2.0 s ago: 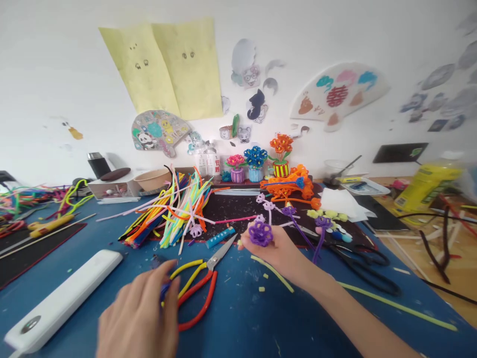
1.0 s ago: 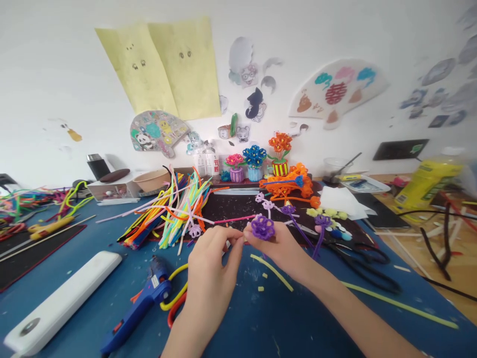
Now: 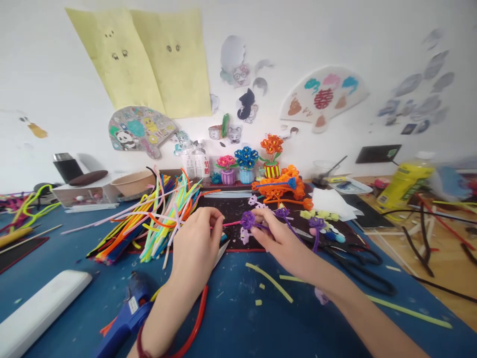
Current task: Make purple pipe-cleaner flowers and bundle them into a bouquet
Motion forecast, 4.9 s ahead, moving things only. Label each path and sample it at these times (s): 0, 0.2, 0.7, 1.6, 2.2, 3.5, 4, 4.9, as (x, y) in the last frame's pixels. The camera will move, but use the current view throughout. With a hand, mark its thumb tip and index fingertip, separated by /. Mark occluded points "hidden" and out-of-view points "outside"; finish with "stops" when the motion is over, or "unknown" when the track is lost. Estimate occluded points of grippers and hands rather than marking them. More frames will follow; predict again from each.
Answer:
dark purple pipe-cleaner flower: (248, 221) (244, 229) (248, 229) stops
left hand: (220, 219)/(221, 220) (216, 217)/(216, 217) (241, 234)/(242, 235) (243, 235)/(243, 236) (241, 236)/(243, 235) (242, 237)/(246, 238) (241, 239)/(246, 239) (233, 235)/(238, 235)
right hand: (252, 228)/(248, 216) (252, 226)/(249, 233) stops

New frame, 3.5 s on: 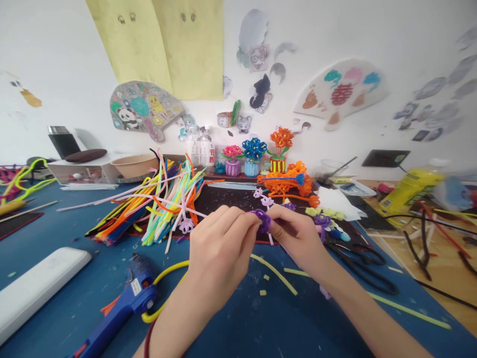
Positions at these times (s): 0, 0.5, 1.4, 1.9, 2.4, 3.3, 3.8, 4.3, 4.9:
dark purple pipe-cleaner flower: (262, 221) (262, 221) (264, 219) (277, 209) (266, 218) (274, 207) (264, 219) stops
left hand: (256, 226)/(259, 227) (255, 227)/(260, 228) (249, 222)/(254, 222) (248, 217)/(247, 221) (260, 225)/(261, 222) (239, 216)/(236, 232) (257, 221)/(258, 222) (256, 221)/(259, 221) (252, 218)/(255, 223)
right hand: (265, 221)/(255, 225) (266, 222)/(255, 225) (267, 219)/(258, 223) (277, 213)/(268, 213) (268, 217)/(260, 221) (276, 212)/(267, 214) (265, 221)/(256, 223) stops

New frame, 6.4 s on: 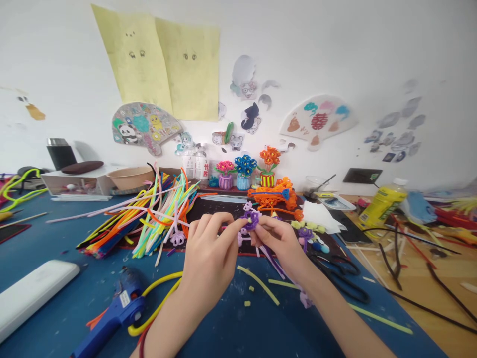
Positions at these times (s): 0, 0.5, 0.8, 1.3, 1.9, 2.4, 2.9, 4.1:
dark purple pipe-cleaner flower: (251, 220) (250, 220) (250, 220) (257, 223) (273, 196) (250, 208) (257, 213) (257, 213)
left hand: (235, 233)/(248, 221) (234, 235)/(247, 223) (235, 232)/(247, 225) (221, 224)/(232, 221) (216, 229)/(229, 225) (219, 234)/(230, 231) (230, 233)/(225, 247) (249, 262)/(243, 270)
right hand: (254, 226)/(253, 236) (254, 226)/(251, 236) (253, 227)/(250, 237) (257, 227)/(253, 226) (267, 202)/(267, 206) (257, 202)/(259, 207) (260, 241)/(267, 246) (277, 259)/(279, 259)

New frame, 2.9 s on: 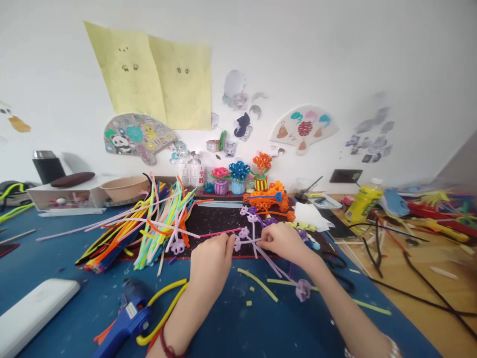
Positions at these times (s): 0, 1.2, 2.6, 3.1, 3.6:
left hand: (230, 237)/(225, 251) (248, 263)/(243, 271) (233, 247)/(230, 256) (234, 249)/(232, 258) (237, 253)/(236, 261)
right hand: (257, 243)/(264, 247) (274, 258)/(275, 259) (293, 246)/(295, 242) (289, 224)/(292, 232) (284, 233)/(284, 237)

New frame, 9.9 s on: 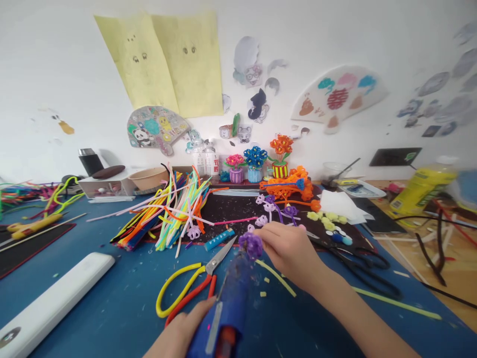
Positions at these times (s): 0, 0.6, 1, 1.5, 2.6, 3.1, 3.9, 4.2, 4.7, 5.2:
dark purple pipe-cleaner flower: (250, 245) (260, 235) (269, 218) (269, 215) (272, 213) (276, 210) (274, 212) (277, 210) (283, 203) (272, 217)
tiny light green pipe-cleaner piece: (263, 293) (263, 293) (263, 293) hidden (254, 230) hidden hidden hidden hidden (251, 213)
right hand: (261, 236)/(255, 243) (265, 237)/(260, 247) (274, 222)/(279, 237) (275, 221)/(277, 232) (279, 217)/(281, 228) (278, 216)/(282, 227) (281, 216)/(283, 227) (282, 215)/(281, 224) (279, 211)/(283, 223) (280, 218)/(282, 231)

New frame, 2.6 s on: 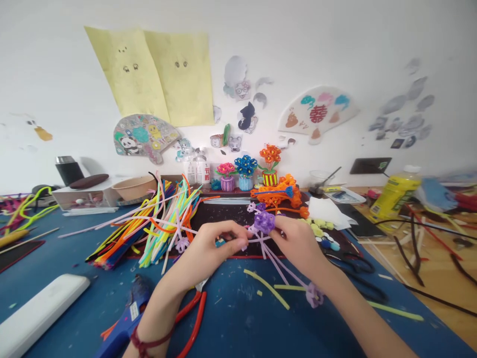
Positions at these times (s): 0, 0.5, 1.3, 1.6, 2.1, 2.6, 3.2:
dark purple pipe-cleaner flower: (264, 222) (267, 219) (266, 221) (268, 219) (274, 212) (264, 226) (261, 231)
tiny light green pipe-cleaner piece: (245, 241) hidden hidden hidden hidden (242, 223) (247, 226)
left hand: (249, 241)/(249, 248) (233, 223)/(233, 228) (251, 234)/(250, 243) (252, 242)/(251, 252) (255, 248)/(252, 258) (242, 222)/(241, 225) (247, 228)/(243, 233)

